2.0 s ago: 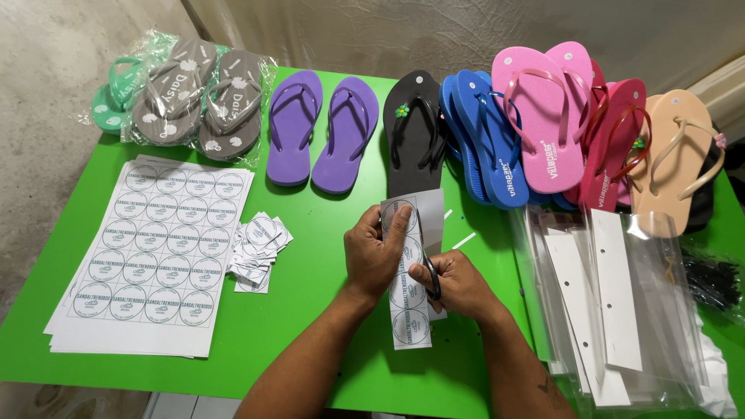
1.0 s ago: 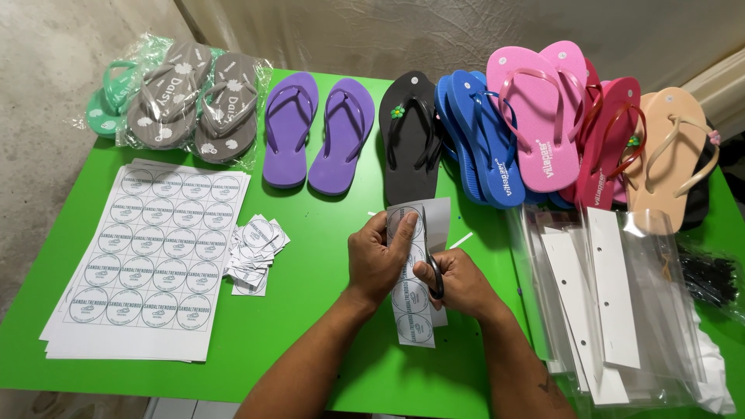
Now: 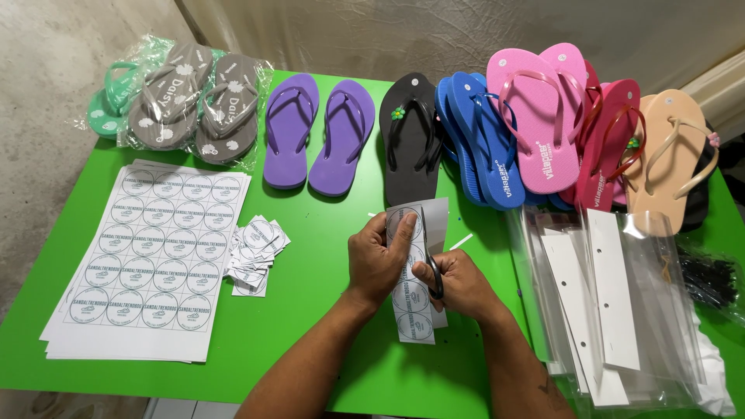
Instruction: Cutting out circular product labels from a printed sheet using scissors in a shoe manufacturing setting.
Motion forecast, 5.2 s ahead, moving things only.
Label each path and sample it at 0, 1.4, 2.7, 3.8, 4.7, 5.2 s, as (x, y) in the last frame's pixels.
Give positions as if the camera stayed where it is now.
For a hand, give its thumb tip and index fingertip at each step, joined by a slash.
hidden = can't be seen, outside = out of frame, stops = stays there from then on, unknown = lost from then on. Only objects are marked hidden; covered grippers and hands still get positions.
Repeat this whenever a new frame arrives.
black-handled scissors: (432, 263) (434, 264) (435, 262) (437, 251) (536, 237) (514, 242)
strip of printed round labels: (410, 275) (412, 275) (412, 277) (413, 277) (463, 222) (430, 214)
blank white paper offcut strip: (438, 242) (440, 242) (438, 242) (433, 316) stops
left hand: (410, 217)/(408, 235) (413, 220)/(411, 235) (414, 222)/(411, 237) (415, 222)/(412, 237) (350, 189)/(417, 218) (440, 230)/(435, 248)
right hand: (408, 262)/(432, 296) (410, 260)/(434, 294) (413, 260)/(438, 294) (418, 250)/(434, 287) (506, 213)/(510, 225) (480, 220)/(482, 230)

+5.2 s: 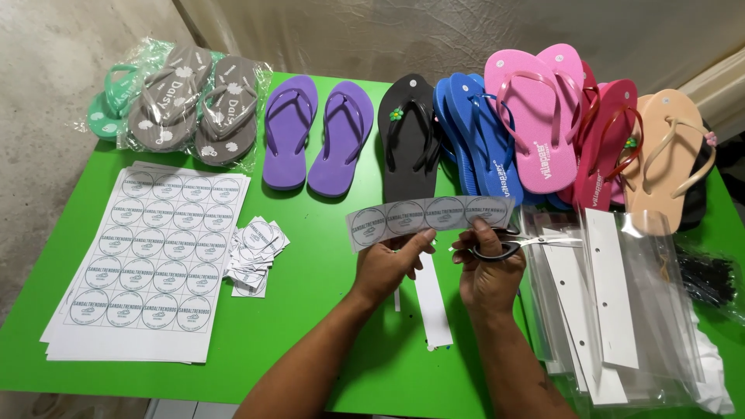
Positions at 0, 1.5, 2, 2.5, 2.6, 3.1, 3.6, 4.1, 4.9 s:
black-handled scissors: (512, 242) (421, 268) (422, 265) stops
strip of printed round labels: (428, 215) (359, 217) (363, 218) (363, 218) (363, 218) (362, 218) stops
left hand: (438, 231)/(434, 249) (410, 221)/(401, 213) (414, 222)/(407, 221) (415, 221)/(409, 220) (415, 221)/(409, 220) (414, 221)/(409, 220) (410, 219)/(405, 216) stops
right hand: (479, 220)/(480, 231) (407, 273)/(406, 296) (409, 269)/(406, 296) (409, 268)/(408, 295) (409, 267)/(408, 294) (408, 265)/(408, 297) (405, 265)/(409, 298) stops

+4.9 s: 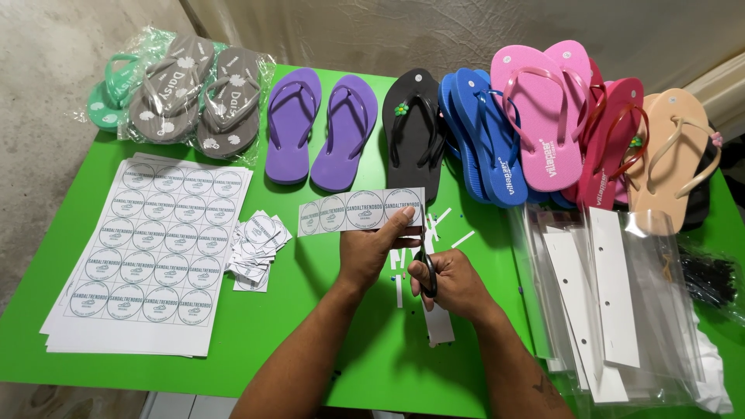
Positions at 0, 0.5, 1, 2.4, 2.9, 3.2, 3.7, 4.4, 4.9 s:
black-handled scissors: (424, 256) (428, 254) (429, 254) (429, 251) (430, 251) (434, 250) stops
left hand: (414, 213)/(409, 210) (419, 217)/(415, 217) (420, 217)/(416, 219) (422, 216)/(417, 216) (422, 216)/(417, 216) (430, 224)/(419, 219) stops
right hand: (405, 260)/(411, 292) (409, 259)/(413, 292) (412, 257)/(414, 290) (409, 256)/(415, 289) (411, 257)/(415, 290) (418, 255)/(418, 286) stops

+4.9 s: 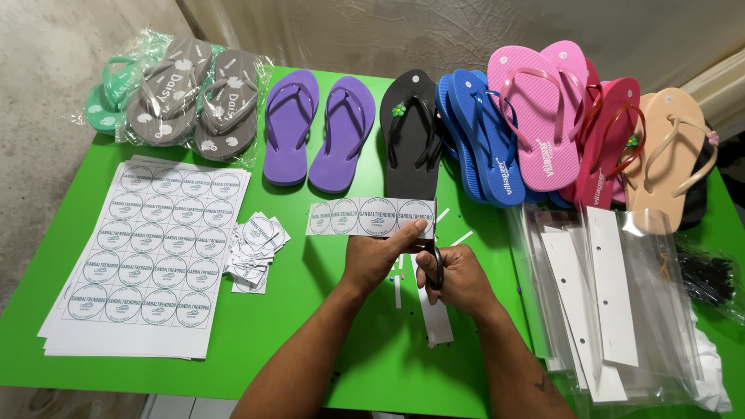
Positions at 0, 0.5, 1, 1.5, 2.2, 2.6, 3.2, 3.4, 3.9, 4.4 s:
black-handled scissors: (435, 248) (439, 244) (492, 232) (497, 230) (424, 264) (427, 262) stops
strip of printed round labels: (371, 216) (368, 215) (380, 221) (386, 216) (366, 206) (385, 214) stops
left hand: (426, 225)/(419, 220) (424, 219)/(415, 218) (442, 227)/(428, 232) (414, 221)/(407, 234) (389, 210)/(389, 206) (418, 205)/(420, 226) (422, 212)/(418, 228) (422, 214)/(417, 227) (421, 215)/(416, 225) (416, 215)/(413, 222)
right hand: (414, 250)/(420, 285) (418, 243)/(426, 282) (451, 223)/(457, 217) (451, 224)/(471, 216) (414, 266)/(405, 289) (411, 270)/(405, 284) (409, 267)/(412, 290) stops

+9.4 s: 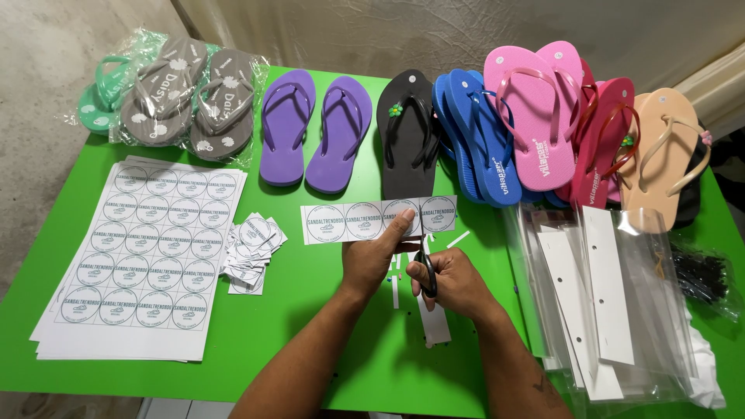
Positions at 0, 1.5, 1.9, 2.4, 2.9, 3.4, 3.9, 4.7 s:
black-handled scissors: (424, 256) (428, 253) (428, 254) (427, 254) (419, 254) (418, 253) (417, 253) (472, 239)
left hand: (413, 214)/(403, 210) (417, 219)/(405, 214) (420, 219)/(406, 214) (428, 221)/(413, 213) (429, 219)/(420, 228) (425, 221)/(420, 238) (423, 228)/(409, 227) (417, 261)/(413, 243)
right hand: (403, 261)/(414, 294) (405, 258)/(415, 292) (406, 258)/(417, 292) (404, 259)/(415, 291) (399, 263)/(411, 295) (398, 262)/(411, 294) (397, 261)/(411, 294) (419, 246)/(440, 229)

